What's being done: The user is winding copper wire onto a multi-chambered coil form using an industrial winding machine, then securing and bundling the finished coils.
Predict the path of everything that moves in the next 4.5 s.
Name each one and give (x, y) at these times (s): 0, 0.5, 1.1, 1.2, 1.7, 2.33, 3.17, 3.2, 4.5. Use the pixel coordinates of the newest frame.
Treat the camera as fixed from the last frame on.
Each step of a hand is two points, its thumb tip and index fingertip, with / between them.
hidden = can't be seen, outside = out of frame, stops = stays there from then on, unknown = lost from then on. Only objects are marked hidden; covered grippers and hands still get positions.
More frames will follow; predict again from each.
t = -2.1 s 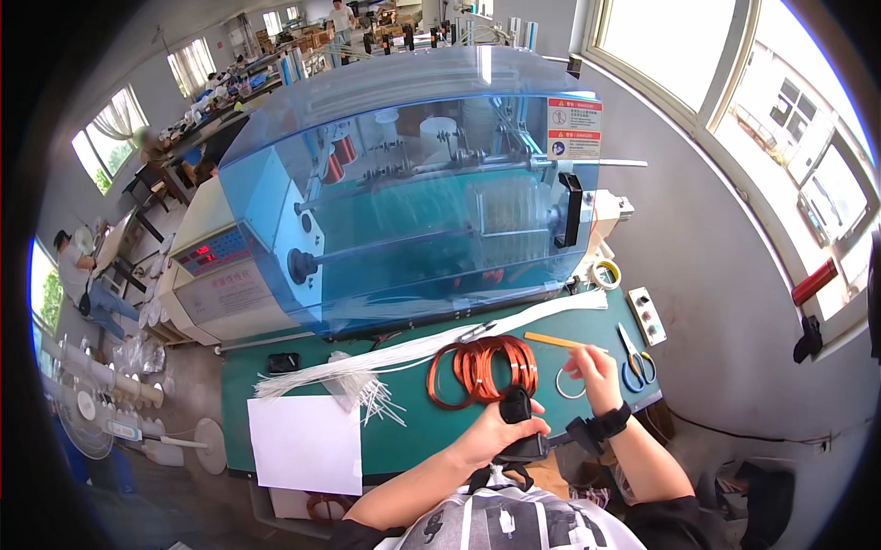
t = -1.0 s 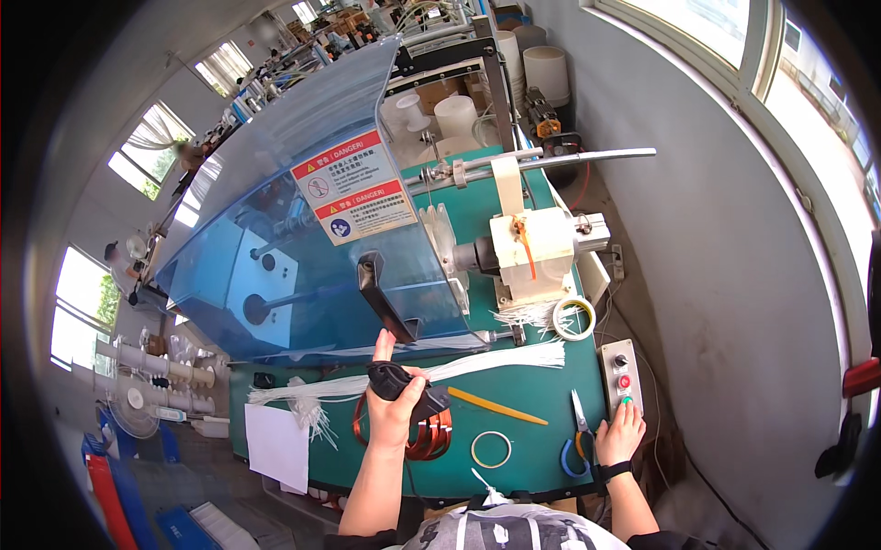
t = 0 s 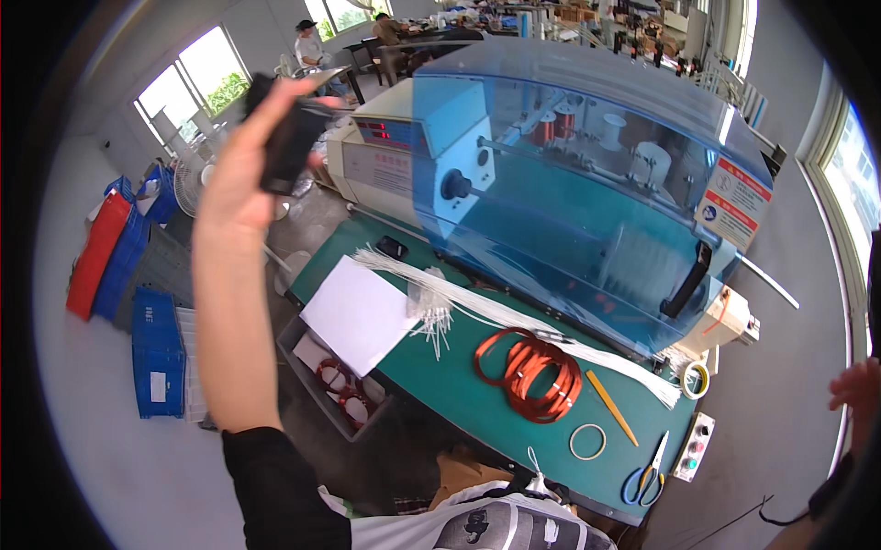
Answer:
left hand: (280, 94)/(311, 97) (413, 274)/(442, 257) (430, 338)/(471, 333) (440, 343)/(482, 337) (420, 345)/(485, 328) (492, 373)/(497, 342) (509, 313)/(467, 267) (513, 309)/(472, 265) (523, 291)/(519, 281)

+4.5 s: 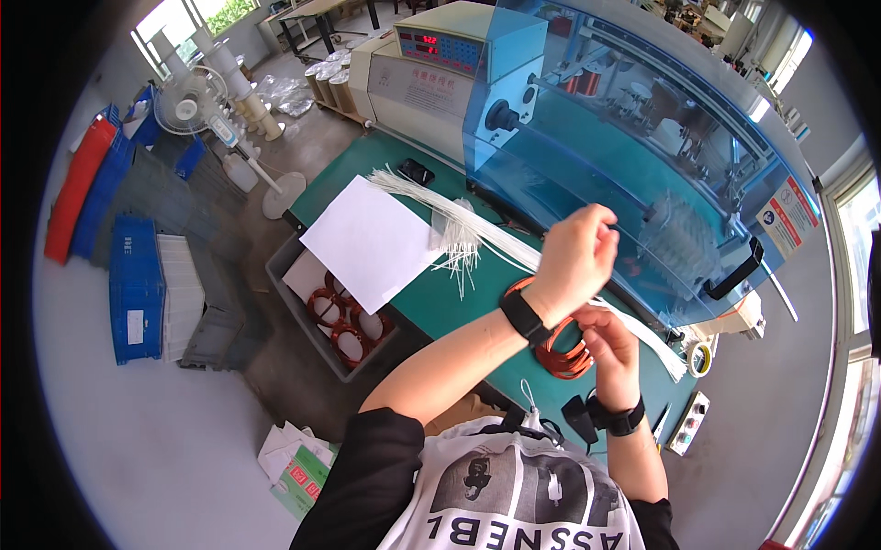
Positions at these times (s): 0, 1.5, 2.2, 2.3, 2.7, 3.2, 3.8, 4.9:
left hand: (626, 248)/(620, 236) (657, 312)/(661, 315) (636, 247)/(643, 252) (629, 266)/(630, 265) (617, 233)/(627, 240) (644, 249)/(665, 260) (609, 195)/(624, 196) (695, 416)/(694, 415)
right hand: (574, 343)/(570, 327) (567, 406)/(563, 409) (535, 388)/(538, 353) (544, 384)/(544, 350) (570, 367)/(554, 341) (549, 378)/(542, 348) (530, 390)/(534, 349) (547, 388)/(522, 356)

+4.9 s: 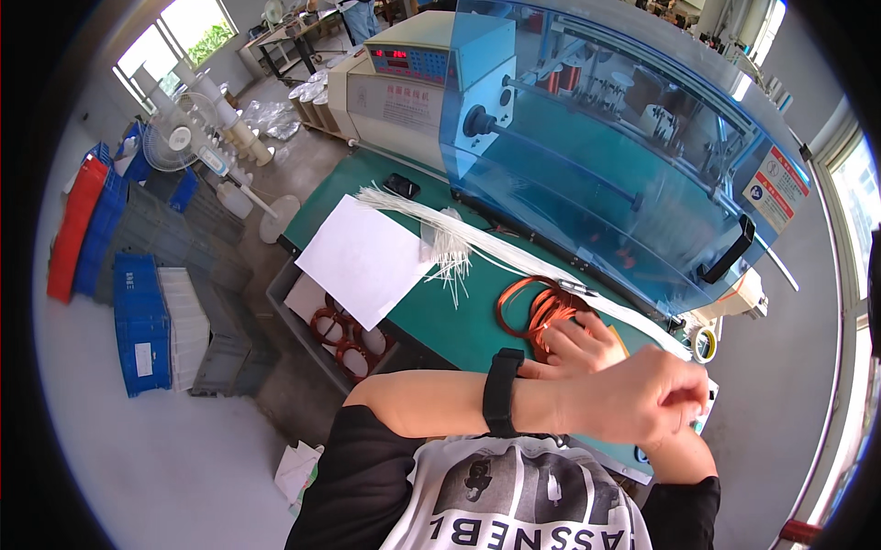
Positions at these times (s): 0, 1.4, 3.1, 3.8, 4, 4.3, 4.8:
left hand: (684, 407)/(684, 406) (581, 237)/(585, 238) (626, 427)/(643, 400) (602, 418)/(622, 421) (601, 423)/(617, 422) (618, 404)/(633, 389) (627, 403)/(623, 387)
right hand: (534, 392)/(504, 362) (542, 343)/(550, 327) (696, 279)/(700, 275) (682, 284)/(670, 279) (657, 277)/(651, 275) (672, 268)/(666, 265) (650, 278)/(649, 274)

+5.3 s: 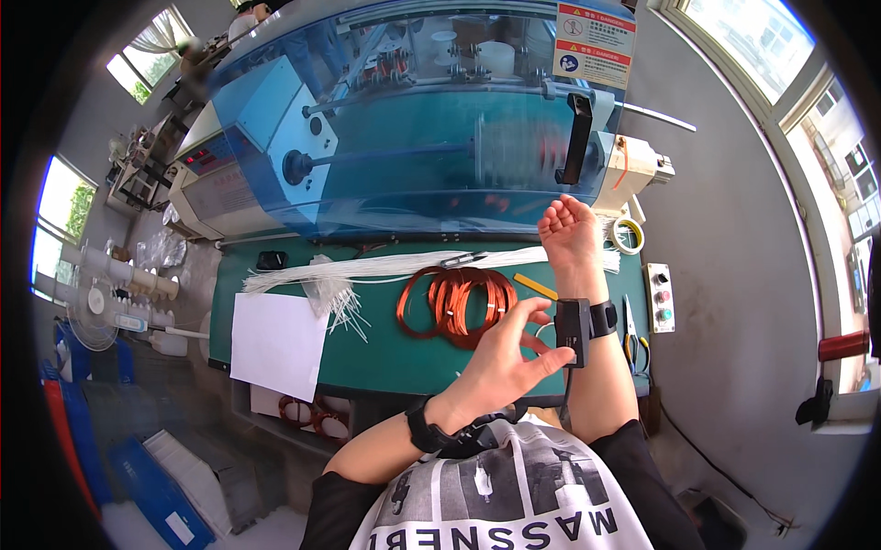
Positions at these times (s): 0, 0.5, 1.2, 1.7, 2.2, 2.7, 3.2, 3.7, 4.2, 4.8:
left hand: (568, 353)/(547, 304) (510, 271)/(519, 268) (381, 217)/(397, 216) (403, 217)/(418, 215) (397, 201)/(403, 201) (424, 238)/(426, 237) (407, 474)/(402, 472) (406, 379)/(406, 375) (405, 373)/(405, 373) (445, 376)/(448, 369)
right hand: (570, 197)/(562, 196) (577, 201)/(571, 203) (422, 377)/(400, 373) (443, 382)/(419, 388) (428, 333)/(426, 305) (449, 359)/(445, 342) (578, 505)/(577, 499) (494, 431)/(495, 426) (486, 432)/(487, 430) (518, 411)/(513, 403)

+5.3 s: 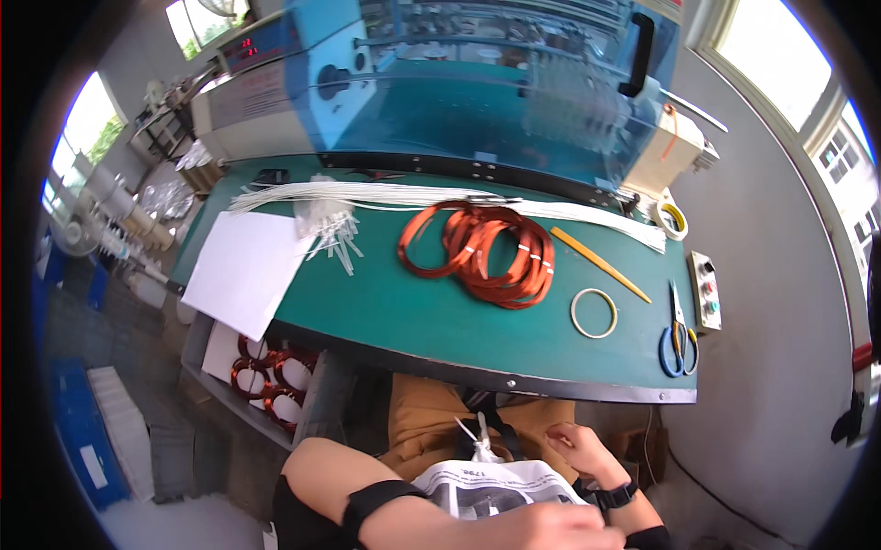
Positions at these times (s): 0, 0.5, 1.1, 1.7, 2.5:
thin tape ring: (593, 313) (593, 313) (614, 327) (651, 267) (651, 267)
bundle of copper wire coils: (480, 253) (480, 253) (480, 253) (497, 251) (516, 289)
left hand: outside outside (546, 342)/(578, 329) (508, 314)/(496, 276) (564, 43)/(612, 285)
right hand: (551, 440)/(549, 430) (551, 385)/(551, 377) (601, 342)/(599, 329) (581, 266)/(582, 253) unknown

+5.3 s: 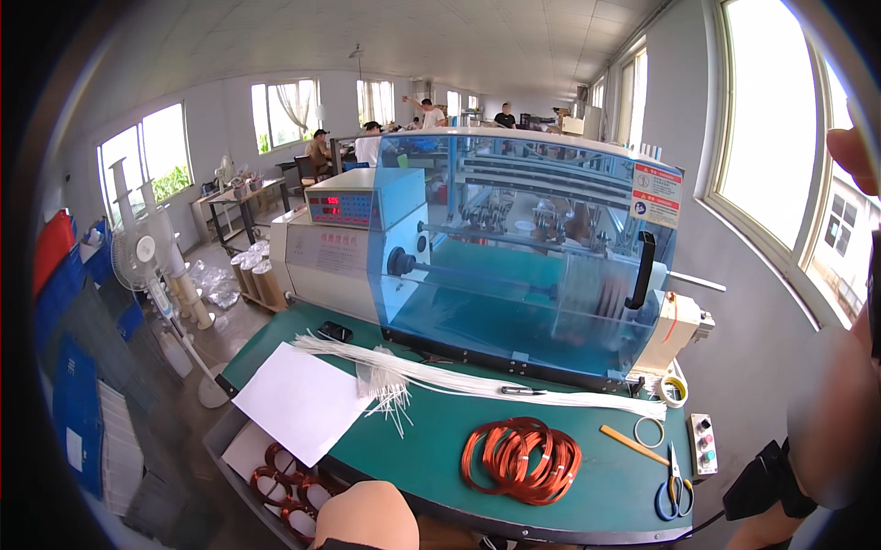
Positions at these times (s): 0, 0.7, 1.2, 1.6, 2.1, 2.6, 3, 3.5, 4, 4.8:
blue transparent machine cover: (523, 254) (523, 254) (566, 237) (447, 190) (441, 145) (455, 143) (455, 143) (455, 143) (433, 171) (350, 233)
yellow flat stick: (635, 446) (635, 446) (635, 446) (635, 446) (629, 446) (632, 410) (693, 285) (652, 209) (603, 207) (593, 204)
right hand: (759, 278)/(785, 220) (676, 442)/(692, 419) (682, 468)/(699, 449) (654, 482)/(658, 475) (652, 481)/(655, 475) (665, 453)/(662, 453) (742, 318)/(738, 321) (679, 201)/(673, 212) (619, 190)/(615, 201) (604, 191)/(604, 199)

